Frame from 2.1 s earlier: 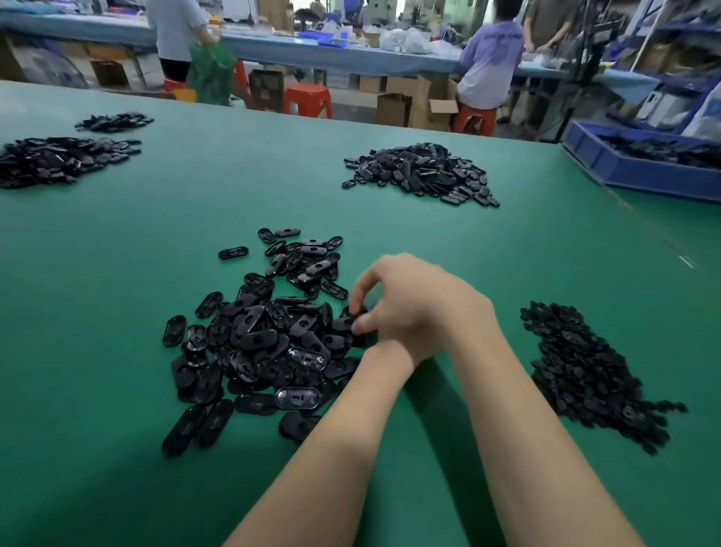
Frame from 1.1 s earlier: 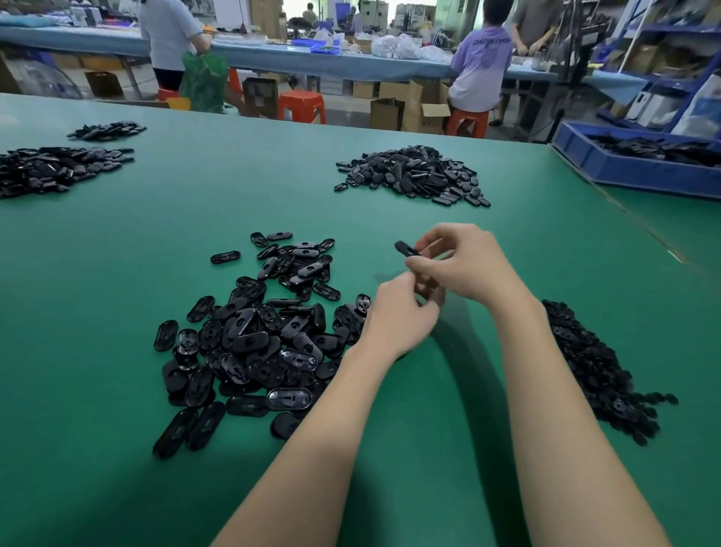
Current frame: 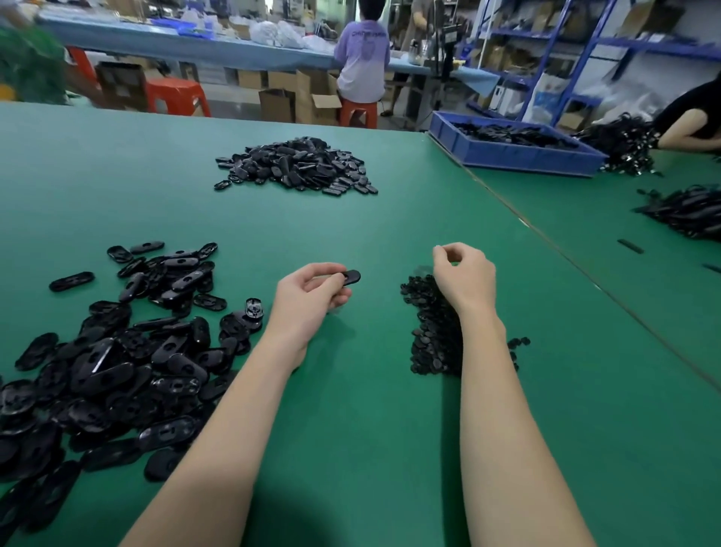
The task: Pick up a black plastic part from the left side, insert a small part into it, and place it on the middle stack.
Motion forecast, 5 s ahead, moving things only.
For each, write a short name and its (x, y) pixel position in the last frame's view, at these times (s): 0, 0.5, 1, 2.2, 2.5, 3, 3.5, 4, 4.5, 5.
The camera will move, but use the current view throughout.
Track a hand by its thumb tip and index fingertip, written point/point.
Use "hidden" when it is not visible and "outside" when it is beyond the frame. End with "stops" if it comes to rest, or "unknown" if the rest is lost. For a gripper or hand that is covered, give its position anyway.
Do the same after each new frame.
black oval plastic part: (348, 277) (349, 277) (341, 276) (327, 273) (326, 271) (321, 269) (319, 266) (316, 269) (313, 274) (310, 270)
left hand: (338, 279)/(345, 274) (338, 280)/(343, 274) (332, 277)/(336, 269) (320, 282)/(315, 262) (318, 279)/(312, 267) (313, 284)/(316, 266) (310, 279)/(309, 265) (309, 279)/(309, 267) (307, 283)/(310, 270) (303, 278)/(306, 268)
right hand: (441, 248)/(433, 256) (401, 258)/(394, 271) (375, 286)/(373, 286) (374, 290)/(365, 286) (374, 282)/(364, 279) (372, 276)/(364, 270) (334, 268)/(338, 257) (326, 267)/(341, 258) (315, 269)/(334, 259) (309, 269)/(325, 263)

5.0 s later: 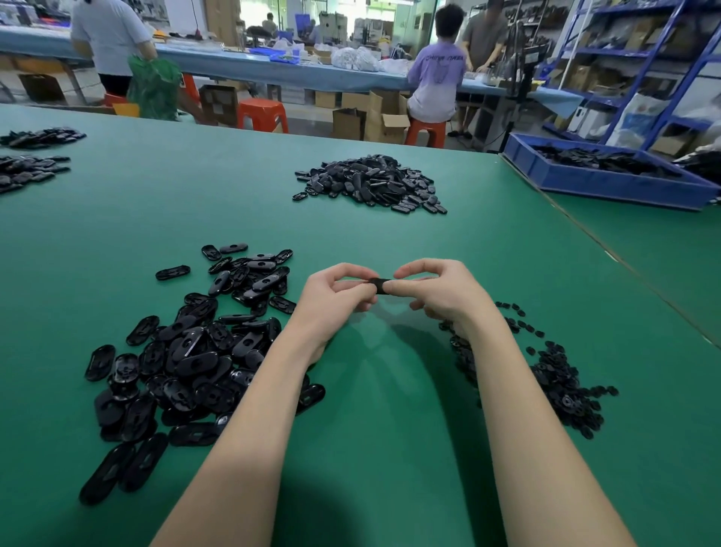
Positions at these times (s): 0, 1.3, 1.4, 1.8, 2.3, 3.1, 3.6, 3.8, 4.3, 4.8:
black oval plastic part: (380, 285) (379, 285) (379, 285) (379, 281) (395, 261) hidden hidden hidden hidden (390, 267)
black oval plastic part: (319, 314) (319, 314) (319, 314) (319, 314) (319, 314) (318, 320) (320, 316) (321, 292) (386, 262) (390, 282)
left hand: (372, 292)/(377, 282) (380, 294)/(378, 285) (381, 294)/(377, 285) (375, 284)/(366, 275) (384, 283)/(379, 281) unknown
right hand: (380, 284)/(395, 280) (386, 288)/(395, 288) (385, 288)/(395, 288) (388, 289)/(387, 275) (400, 264)/(405, 260) (314, 310)/(315, 298) (317, 309)/(318, 300) (324, 301)/(329, 292) (402, 276)/(395, 264) (439, 304)/(437, 302)

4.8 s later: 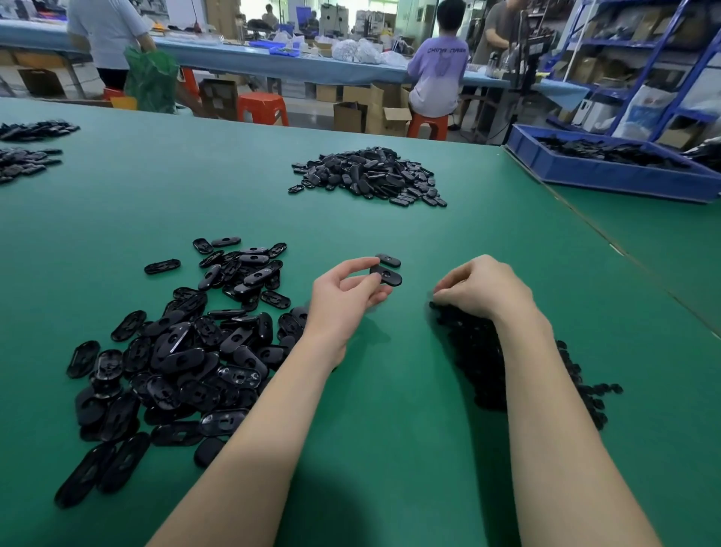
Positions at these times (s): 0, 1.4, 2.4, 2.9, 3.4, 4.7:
black oval plastic part: (386, 275) (379, 276) (377, 276) (380, 279) (379, 281) (385, 261)
small black round insert: (434, 303) (388, 277) hidden hidden hidden hidden
left hand: (376, 278)/(379, 263) (380, 287)/(373, 271) (381, 289)/(377, 271) (382, 289)/(375, 275) (380, 290)/(373, 278) (323, 251)/(326, 252)
right hand: (437, 299)/(435, 297) (395, 278)/(390, 272) (387, 276)/(389, 274) (385, 282)/(393, 281) (387, 285)/(395, 285) (392, 260)/(397, 252)

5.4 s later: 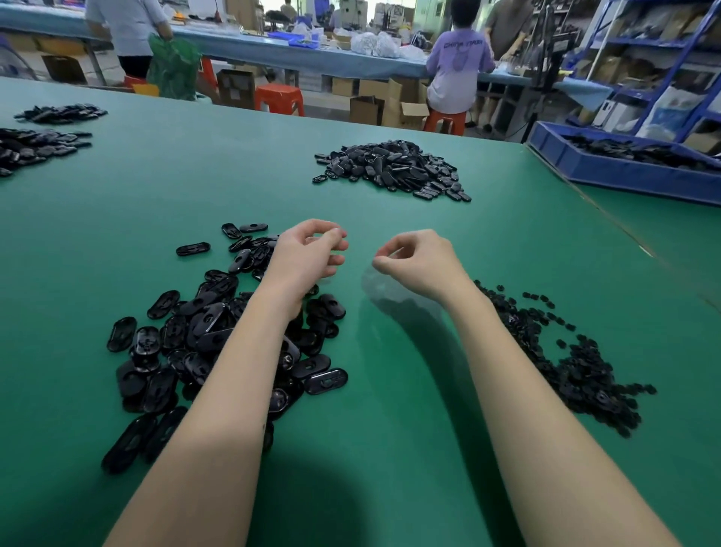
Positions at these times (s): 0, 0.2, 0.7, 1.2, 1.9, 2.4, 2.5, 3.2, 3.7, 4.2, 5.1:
black oval plastic part: (332, 306) (332, 306) (334, 309) (373, 297) (431, 281) (426, 277) (423, 274) (409, 269) (415, 261) (416, 262) (408, 269)
small black round insert: hidden hidden hidden hidden hidden (459, 286) (449, 274) (435, 267) hidden hidden hidden
left hand: (337, 232)/(343, 234) (352, 272)/(338, 264) (346, 307)/(339, 278) (351, 298)/(349, 275) (445, 293)/(439, 267) (425, 284)/(421, 266) (412, 280)/(415, 264) (410, 271)/(408, 256) (406, 262)/(412, 255) (408, 257)/(419, 253) (412, 273)/(404, 264)
right hand: (378, 260)/(379, 264) (374, 279)/(373, 284) (374, 281)/(375, 288) (374, 282)/(373, 288) (483, 285)/(473, 284) (464, 280)/(459, 281) (452, 267)/(450, 271) (436, 272)/(436, 267) (425, 268)/(426, 266) (427, 264)/(428, 261) (420, 271)/(426, 272)

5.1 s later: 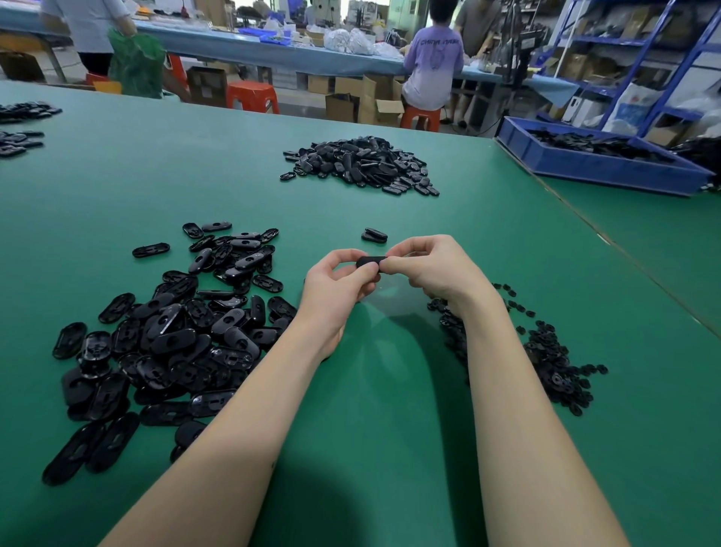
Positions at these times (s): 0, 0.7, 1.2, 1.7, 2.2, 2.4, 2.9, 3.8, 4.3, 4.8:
black oval plastic part: (371, 263) (373, 263) (372, 263) (374, 262) (374, 264) (373, 265) (380, 255) (371, 262) (369, 261) (364, 244)
left hand: (375, 267)/(366, 258) (377, 273)/(371, 261) (376, 273)/(366, 262) (377, 270)/(370, 260) (377, 272)/(369, 264) (376, 272)/(369, 264) (372, 265)/(376, 249) (374, 271)/(375, 261) (372, 268)/(371, 260) (383, 278)/(385, 278)
right hand: (382, 264)/(388, 265) (380, 268)/(393, 264) (378, 267)/(392, 263) (381, 266)/(394, 263) (379, 269)/(395, 265) (380, 267)/(394, 264) (387, 260)/(392, 255) (379, 266)/(389, 266) (378, 267)/(389, 266) (372, 241)/(378, 239)

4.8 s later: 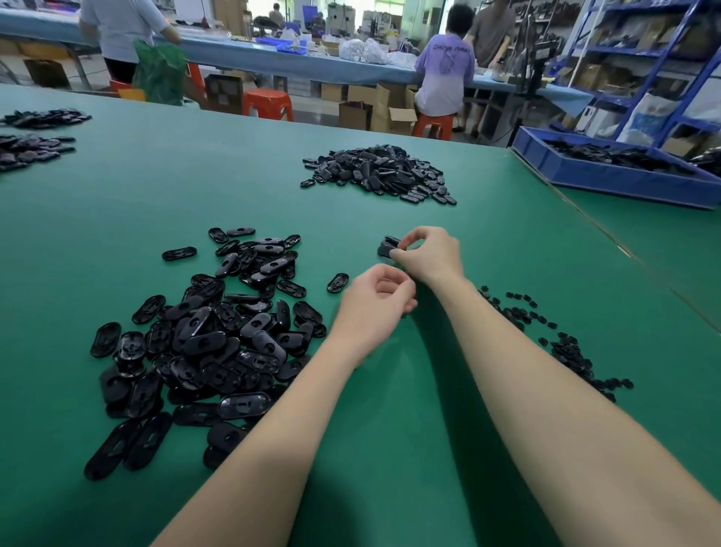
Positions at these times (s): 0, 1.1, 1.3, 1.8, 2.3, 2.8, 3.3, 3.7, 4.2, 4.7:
black oval plastic part: (338, 282) (338, 282) (363, 292) (431, 287) (428, 295) (426, 291) (399, 280) (405, 275) (411, 273) (413, 277)
small black round insert: hidden hidden hidden hidden (453, 304) (453, 301) (400, 272) hidden hidden hidden
left hand: (406, 286)/(408, 286) (439, 300)/(435, 310) (462, 318)/(430, 338) (415, 278)/(414, 276) (401, 302)/(404, 286) (401, 302)/(403, 283) (385, 277)/(387, 262) (386, 267)/(387, 262) (386, 265)/(391, 268) (388, 263)/(390, 270)
right hand: (393, 249)/(399, 248) (368, 282)/(364, 282) (370, 285)/(369, 285) (434, 288)/(425, 281) (455, 304)/(453, 300) (451, 304)/(459, 304) (401, 271)/(401, 268) (401, 275)/(402, 269) (401, 274)/(402, 272) (400, 273)/(414, 266)

